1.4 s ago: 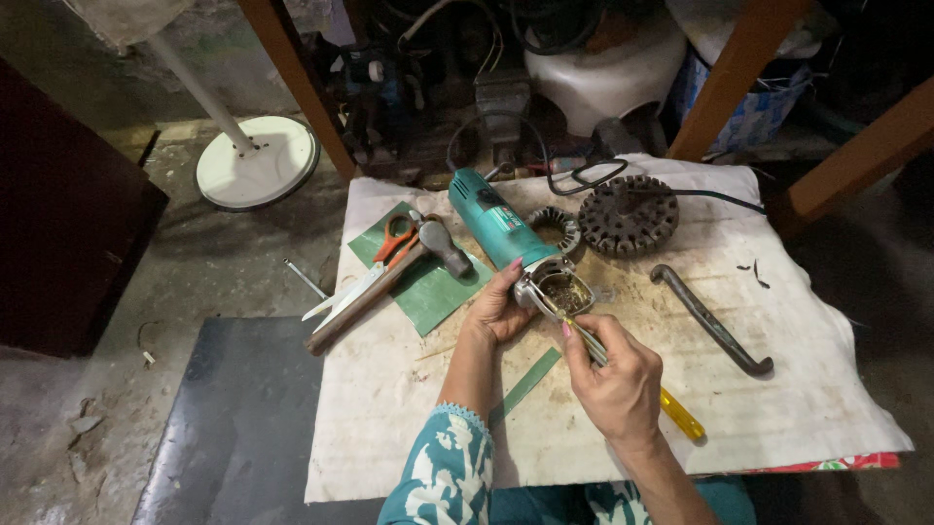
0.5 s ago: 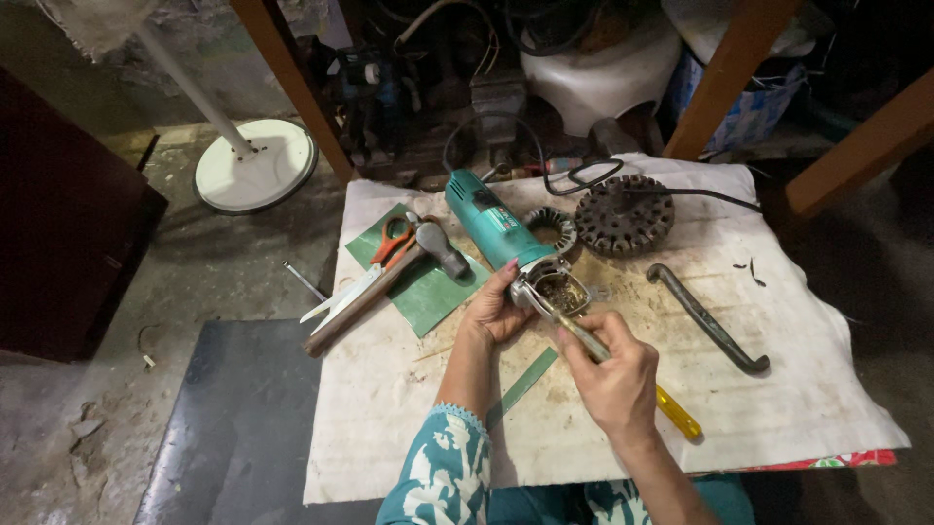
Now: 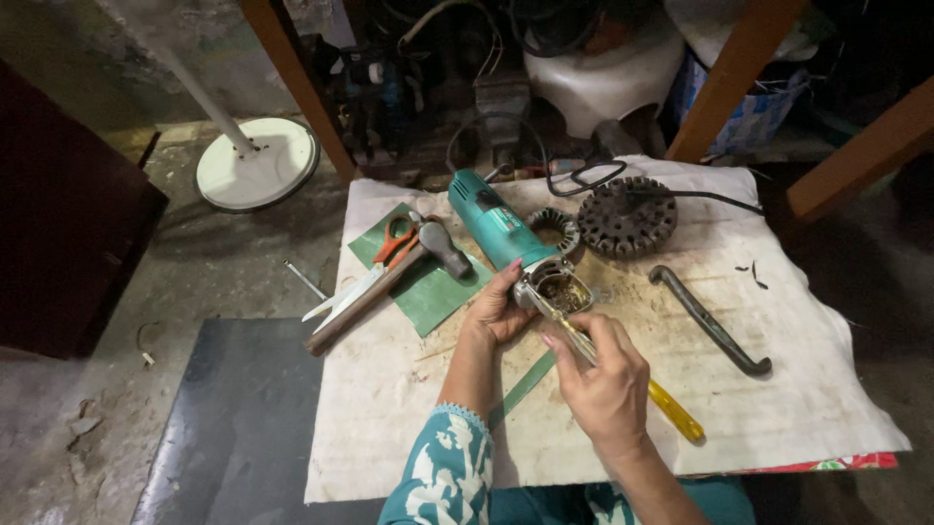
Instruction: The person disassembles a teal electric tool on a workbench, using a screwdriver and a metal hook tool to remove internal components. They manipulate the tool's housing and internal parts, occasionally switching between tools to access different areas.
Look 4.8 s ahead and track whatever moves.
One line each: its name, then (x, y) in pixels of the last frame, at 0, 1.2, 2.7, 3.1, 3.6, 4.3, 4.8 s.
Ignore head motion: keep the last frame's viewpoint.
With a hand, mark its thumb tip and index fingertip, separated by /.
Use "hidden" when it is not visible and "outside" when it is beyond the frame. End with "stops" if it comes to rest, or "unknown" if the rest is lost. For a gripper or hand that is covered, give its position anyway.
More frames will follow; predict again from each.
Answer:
small clear-handled screwdriver: (575, 335) (577, 332) (564, 323) (575, 324) (619, 307) (632, 336) (632, 336)
right hand: (557, 331)/(575, 323) (563, 330)/(582, 318) (562, 320)/(567, 321) (581, 308)/(578, 327) (619, 300)/(642, 295) (520, 282)/(534, 282) (572, 293)/(585, 292)

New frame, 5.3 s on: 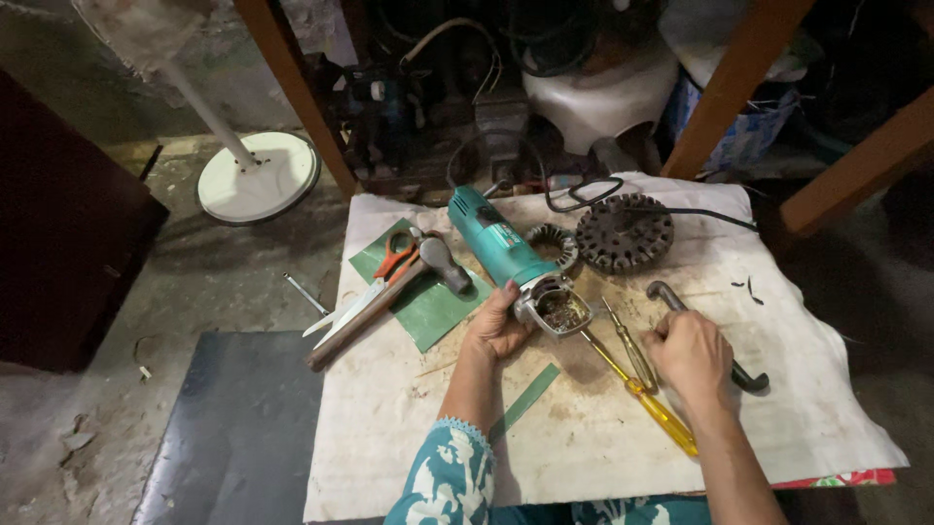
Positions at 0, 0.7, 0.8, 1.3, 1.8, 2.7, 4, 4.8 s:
teal angle grinder: (501, 251) (500, 251) (501, 251) (499, 251) (503, 253) (503, 257) (521, 265) (481, 294)
left hand: (511, 283)/(529, 269) (512, 281)/(536, 272) (512, 281)/(536, 272) (509, 282)/(534, 272) (508, 266)/(543, 267) (530, 278)/(543, 273) (584, 291)/(563, 281) (526, 302)/(536, 292)
right hand: (647, 327)/(664, 327) (567, 279)/(576, 278) (566, 280)/(576, 279) (607, 297)/(611, 295) (604, 320)/(636, 292) (549, 314)/(587, 279) (610, 326)/(600, 297) (567, 310)/(550, 294)

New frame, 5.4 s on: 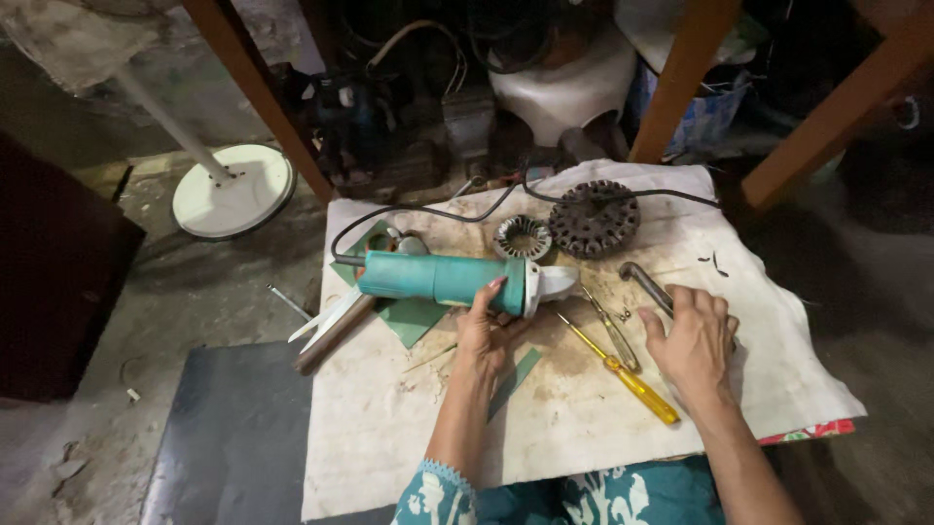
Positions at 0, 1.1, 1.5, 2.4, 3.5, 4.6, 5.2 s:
teal angle grinder: (461, 281) (461, 281) (459, 285) (463, 291) (473, 295) (469, 302) (472, 307)
hooked metal bar: (671, 305) (549, 371) (589, 349) (656, 306) stops
left hand: (495, 281)/(504, 280) (492, 277)/(508, 279) (491, 283)/(504, 281) (492, 306)/(500, 295) (506, 311)/(519, 291) (512, 347)/(499, 292) (514, 346)/(508, 270)
right hand: (644, 313)/(671, 290) (555, 380)/(546, 394) (586, 362)/(579, 374) (551, 298)/(562, 278) (545, 305)/(573, 260) (548, 321)/(568, 278) (551, 346)/(569, 263)

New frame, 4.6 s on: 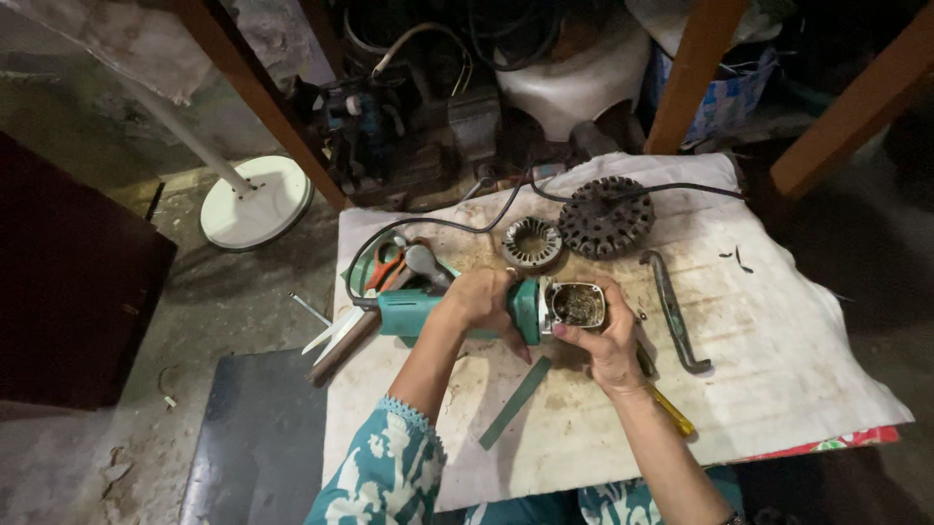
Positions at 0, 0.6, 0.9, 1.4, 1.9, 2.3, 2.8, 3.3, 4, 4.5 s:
teal angle grinder: (474, 312) (476, 318) (472, 318) (471, 320) (467, 323) (469, 324) (465, 323) stops
hooked metal bar: (673, 312) (673, 312) (673, 312) (673, 312) (673, 312) (673, 312) (668, 310) (627, 341) (605, 340) (620, 346)
left hand: (520, 358)/(507, 299) (522, 357)/(515, 278) (525, 359)/(510, 285) (530, 366)/(519, 277) (547, 362)/(533, 279) (550, 363)/(534, 289) (545, 360)/(535, 282) (544, 354)/(530, 280) (541, 356)/(526, 278) (535, 349)/(523, 276)
right hand: (556, 331)/(577, 284) (558, 359)/(577, 270) (552, 351)/(565, 283) (556, 342)/(567, 283) (556, 342)/(566, 283) (560, 348)/(583, 280) (656, 322)/(685, 317) (639, 346)/(633, 331) (610, 349)/(614, 328) (615, 360)/(621, 342)

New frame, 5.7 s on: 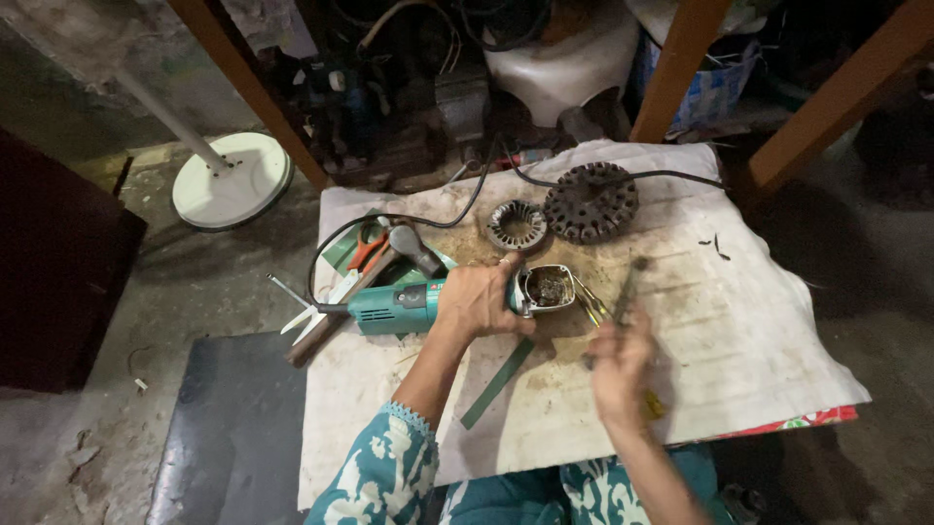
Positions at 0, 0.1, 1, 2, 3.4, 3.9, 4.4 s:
hooked metal bar: (619, 314) (583, 313) (600, 308) (600, 305) (608, 314) (611, 320) (578, 319)
left hand: (528, 330)/(514, 263) (527, 330)/(513, 260) (534, 331)/(516, 263) (527, 333)/(505, 261) (508, 330)/(506, 260) (508, 329)/(503, 261) (529, 339)/(507, 255)
right hand: (602, 331)/(616, 297) (583, 336)/(592, 303) (597, 324)/(603, 301) (596, 323)/(600, 298) (598, 334)/(609, 308) (594, 338)/(603, 316) (570, 344)/(577, 316)

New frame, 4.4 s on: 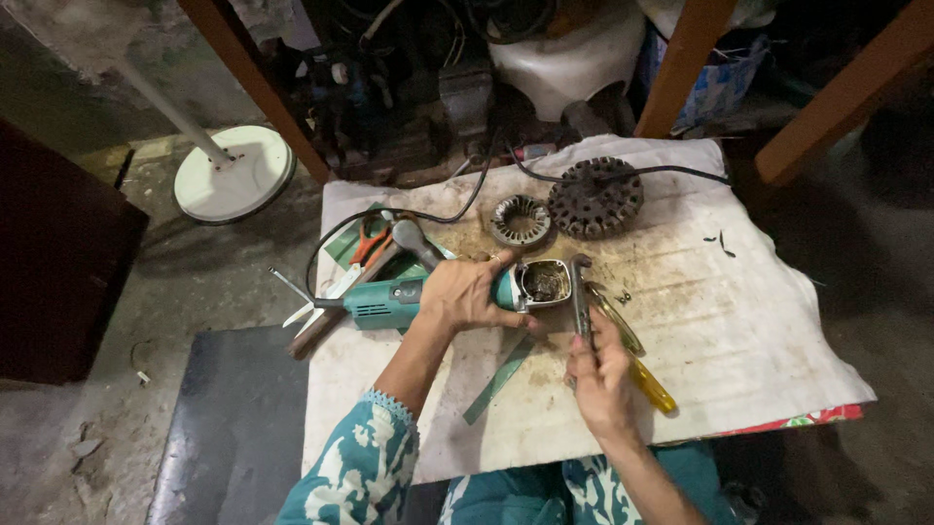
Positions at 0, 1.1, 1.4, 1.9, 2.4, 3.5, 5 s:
teal angle grinder: (445, 298) (444, 298) (443, 298) (444, 299) (442, 297) (452, 309) (485, 236)
hooked metal bar: (582, 316) (611, 319) (633, 301) (611, 305) (676, 277) stops
left hand: (533, 336)/(512, 251) (522, 326)/(511, 259) (521, 326)/(511, 259) (520, 325)/(505, 257) (522, 341)/(483, 253) (403, 331)/(423, 328) (474, 253)/(504, 244)
right hand: (575, 341)/(581, 314) (605, 323)/(620, 299) (628, 319)/(641, 299) (607, 323)/(614, 302) (660, 302)/(665, 280) (506, 349)/(504, 292) (540, 248)/(577, 212)

